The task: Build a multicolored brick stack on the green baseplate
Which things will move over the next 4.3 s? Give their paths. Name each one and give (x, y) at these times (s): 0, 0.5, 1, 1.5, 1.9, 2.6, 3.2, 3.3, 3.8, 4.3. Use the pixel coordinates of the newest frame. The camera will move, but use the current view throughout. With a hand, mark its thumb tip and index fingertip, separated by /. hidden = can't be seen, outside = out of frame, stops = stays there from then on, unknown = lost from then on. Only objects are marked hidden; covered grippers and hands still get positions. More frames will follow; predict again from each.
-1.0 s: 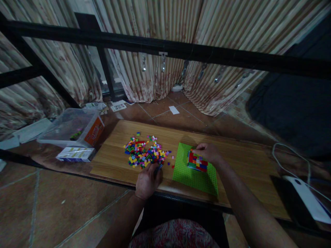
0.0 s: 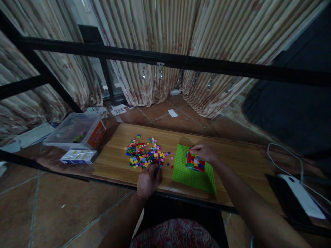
right hand: (191, 151)/(191, 152) (170, 159)/(166, 160) (167, 162)/(166, 162) (164, 167)/(162, 169) (159, 170)/(158, 171) (157, 170)/(157, 174) (191, 152)/(190, 155) (190, 153)/(190, 155) (190, 152)/(191, 152) (189, 153)/(189, 152)

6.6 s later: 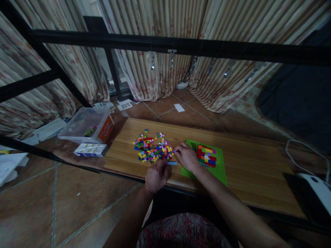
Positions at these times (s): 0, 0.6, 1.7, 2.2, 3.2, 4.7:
left hand: (168, 168)/(167, 166) (185, 174)/(189, 171) (200, 149)/(202, 149) (200, 148)/(200, 148) (199, 148)/(198, 149) (157, 172)/(158, 172)
right hand: (176, 152)/(175, 153) (185, 170)/(184, 174) (233, 155)/(228, 158) (223, 148)/(217, 151) (203, 146)/(202, 145) (173, 159)/(171, 155)

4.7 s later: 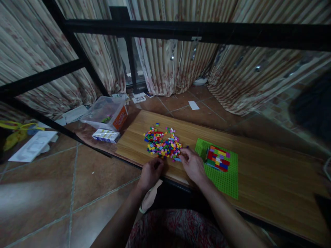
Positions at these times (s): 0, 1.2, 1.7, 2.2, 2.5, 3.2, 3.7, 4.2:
small pale blue brick: hidden hidden hidden hidden (173, 141) (171, 152) hidden hidden
left hand: (163, 165)/(164, 166) (160, 160)/(158, 158) (160, 159)/(158, 158) (160, 159)/(158, 157) (161, 159)/(158, 157) (172, 156)/(171, 150) (169, 154)/(169, 153) (174, 155)/(173, 159)
right hand: (181, 156)/(180, 152) (176, 151)/(173, 151) (172, 154)/(168, 154) (175, 143)/(172, 140) (172, 144)/(171, 140) (173, 152)/(171, 144) (172, 158)/(172, 151) (174, 152)/(172, 155)

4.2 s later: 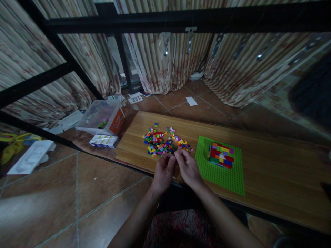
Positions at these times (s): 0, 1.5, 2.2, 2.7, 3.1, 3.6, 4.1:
left hand: (176, 157)/(175, 160) (173, 141)/(172, 143) (179, 149)/(179, 146) (157, 149)/(158, 148) (143, 151)/(146, 149) (144, 148)/(145, 145) (171, 143)/(172, 147)
right hand: (176, 153)/(174, 157) (177, 143)/(171, 143) (178, 147)/(180, 150) (175, 143)/(172, 145) (160, 140)/(158, 139) (160, 139)/(158, 139) (173, 142)/(172, 140)

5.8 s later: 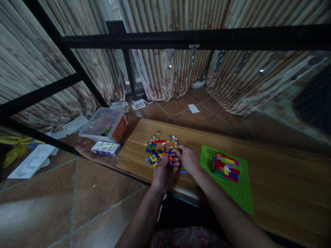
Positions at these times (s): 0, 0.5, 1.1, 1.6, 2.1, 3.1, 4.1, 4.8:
small orange brick: (171, 163) (183, 165) (198, 169) (192, 171) stops
small purple brick: hidden hidden (183, 171) (176, 173) (168, 175) hidden hidden (165, 167)
left hand: (168, 156)/(174, 155) (184, 162)/(184, 161) (184, 160)/(189, 163) (176, 182)/(175, 167) (173, 178)/(171, 172) (166, 174)/(164, 164) (166, 169)/(163, 164) (166, 169)/(163, 164)
right hand: (174, 149)/(175, 151) (185, 165)/(180, 161) (201, 173)/(198, 169) (194, 174)/(191, 167) (194, 172)/(191, 167) (184, 148)/(181, 148) (221, 159)/(218, 161) (222, 157)/(221, 160)

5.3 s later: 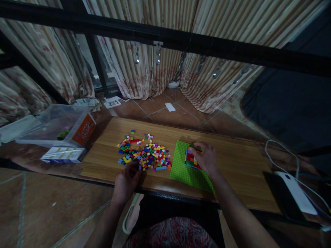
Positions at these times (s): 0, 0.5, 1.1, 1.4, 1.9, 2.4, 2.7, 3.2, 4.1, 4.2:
small green brick: hidden hidden hidden hidden hidden hidden hidden (123, 147) (189, 161) (191, 161)
left hand: (141, 170)/(138, 164) (141, 170)/(138, 165) (140, 169)/(139, 168) (140, 169)/(139, 170) (141, 172)/(138, 165) (135, 174)/(135, 170) (125, 169)/(124, 165) (123, 151)/(123, 148) (191, 164)/(192, 160) (193, 164)/(194, 160)
right hand: (191, 148)/(194, 146) (189, 150)/(189, 149) (217, 160)/(212, 160) (219, 167)/(215, 166) (215, 169)/(213, 167) (215, 170)/(213, 167) (216, 170)/(212, 168) (215, 169)/(212, 167) (216, 166)/(211, 165) (216, 166)/(211, 165)

